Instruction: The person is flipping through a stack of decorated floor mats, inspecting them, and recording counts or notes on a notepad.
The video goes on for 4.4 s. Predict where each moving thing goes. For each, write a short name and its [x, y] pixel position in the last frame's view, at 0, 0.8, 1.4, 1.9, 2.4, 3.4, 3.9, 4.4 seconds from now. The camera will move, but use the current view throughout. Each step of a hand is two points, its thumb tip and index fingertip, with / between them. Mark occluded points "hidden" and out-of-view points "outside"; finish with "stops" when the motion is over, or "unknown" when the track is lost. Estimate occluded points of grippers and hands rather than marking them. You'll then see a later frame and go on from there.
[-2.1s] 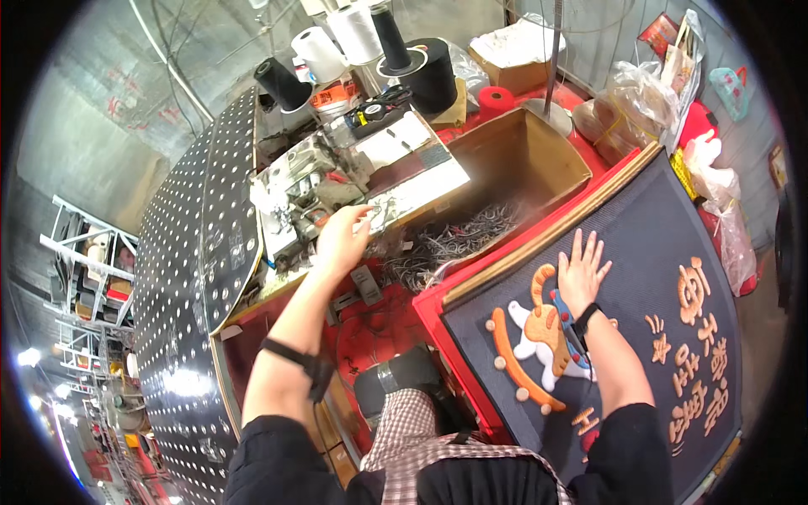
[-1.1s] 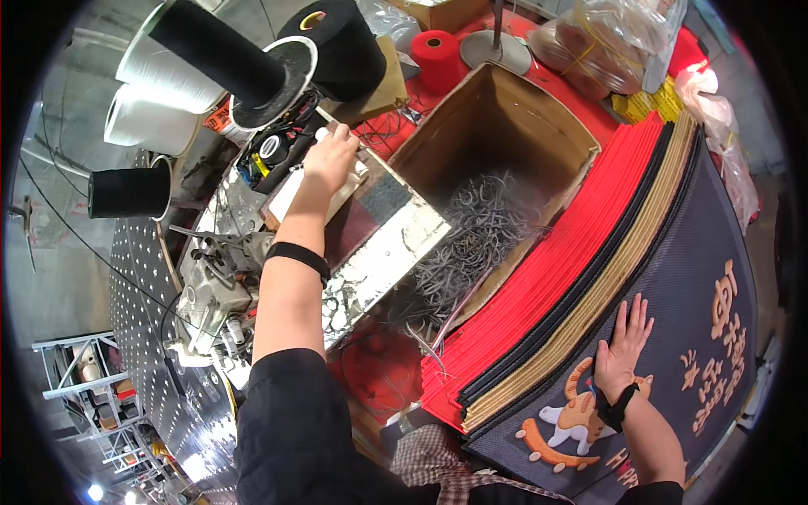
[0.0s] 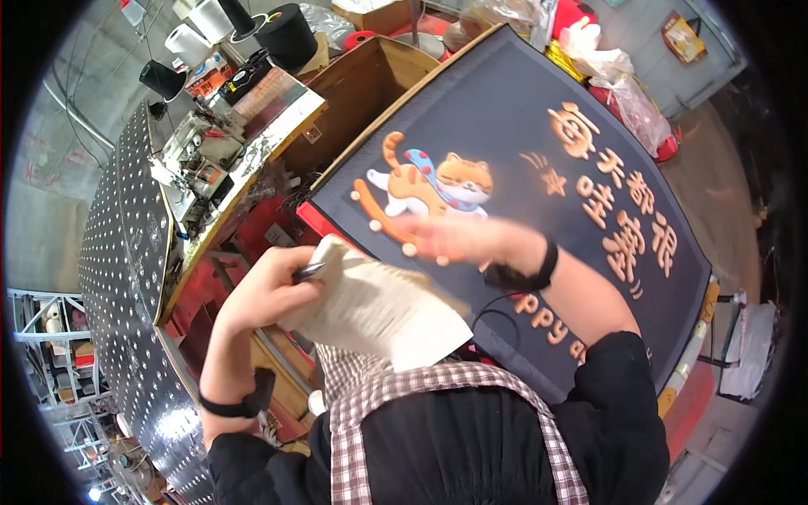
white paper notepad: [376, 309] [482, 274] [489, 274] stops
black pen: [307, 270] [419, 317] [542, 305] [623, 359] [552, 331] [530, 313] stops
left hand: [316, 288]/[330, 272] [398, 270]/[421, 256] [469, 323]/[476, 306] [466, 326]/[475, 311] stops
right hand: [411, 249]/[398, 238] [496, 288]/[494, 254] [527, 293]/[524, 294] [603, 363]/[604, 367] [535, 319]/[534, 319] [500, 305]/[501, 301] stops

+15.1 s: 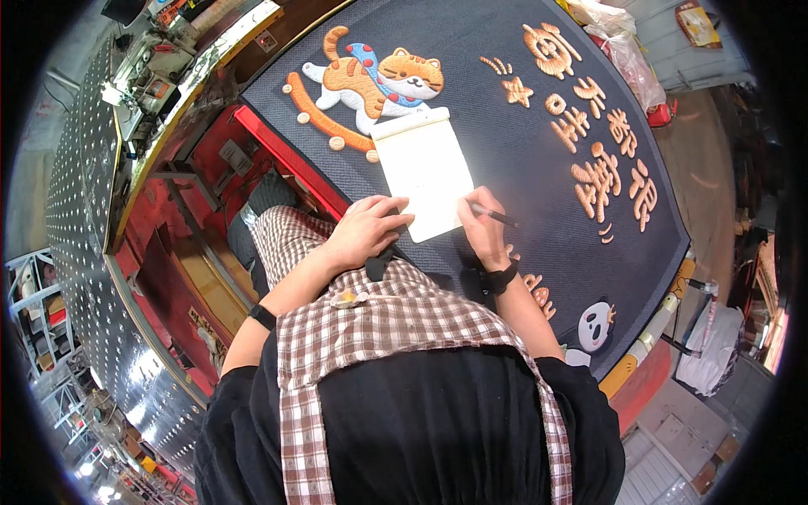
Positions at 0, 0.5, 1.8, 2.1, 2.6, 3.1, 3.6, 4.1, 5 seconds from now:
white paper notepad: [423, 173] [423, 173] [423, 173] [423, 174] [426, 145] [429, 162] hidden hidden hidden
black pen: [492, 213] [494, 214] [474, 209] [461, 208] [451, 204] [415, 202] [595, 178] [742, 131] [733, 132]
dark cat-print floor mats: [490, 154] [490, 154] [490, 154] [493, 139] [503, 149] [496, 153] [549, 114] [624, 137] [612, 117]
left hand: [394, 237]/[410, 219] [393, 236]/[409, 218] [349, 176]/[332, 143] [347, 152]/[316, 117] [333, 147]/[309, 133] [345, 147]/[335, 108] [315, 194]/[321, 172] [310, 203]/[318, 184] [317, 205]/[325, 189]
right hand: [462, 201]/[465, 207] [464, 202]/[469, 206] [464, 189]/[471, 173] [429, 193]/[446, 168] [427, 186]/[433, 177] [408, 194]/[411, 174] [560, 155]/[576, 120] [711, 99]/[721, 68] [704, 99]/[711, 68]

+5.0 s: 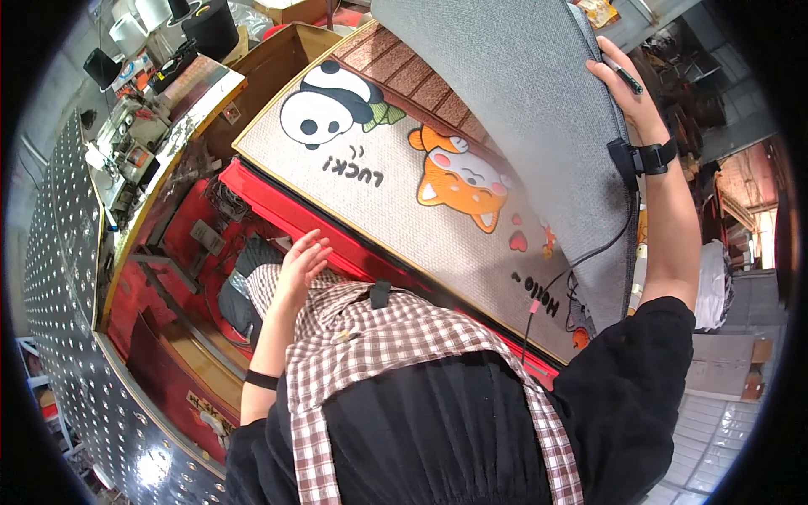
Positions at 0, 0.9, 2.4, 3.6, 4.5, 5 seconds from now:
black pen: [622, 74] [613, 71] [604, 73] [598, 75] stops
left hand: [316, 243]/[317, 232] [312, 253]/[314, 241] [292, 294]/[286, 285] unknown
right hand: [592, 63]/[595, 39] [589, 67]/[592, 44] [579, 66]/[579, 41] [573, 68]/[574, 44] [567, 67]/[569, 44] [565, 71]/[563, 42]

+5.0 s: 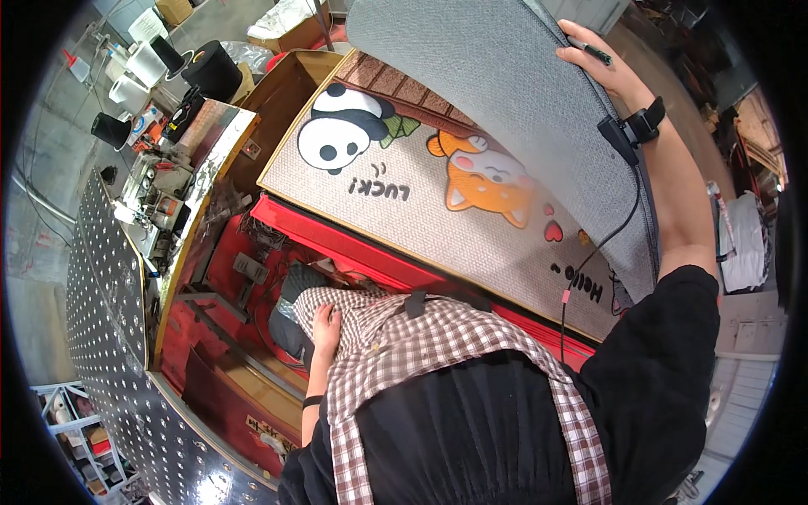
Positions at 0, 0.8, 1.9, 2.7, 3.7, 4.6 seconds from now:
white paper notepad: hidden hidden hidden hidden [445, 145] [437, 208]
black pen: [590, 50] [585, 49] [585, 53] [583, 54] hidden [564, 267]
dark cat-print floor mats: [533, 101] [531, 101] [530, 101] [529, 102] [494, 144] [530, 185]
left hand: [337, 313]/[331, 305] [338, 313]/[331, 305] [339, 313]/[332, 305] [339, 313]/[332, 304] [338, 313]/[331, 305] [380, 237]/[380, 215]
right hand: [561, 52]/[553, 22] [557, 52]/[549, 22] [557, 55]/[552, 26] [554, 57]/[549, 28] [460, 162]/[449, 172] [554, 251]/[555, 247]

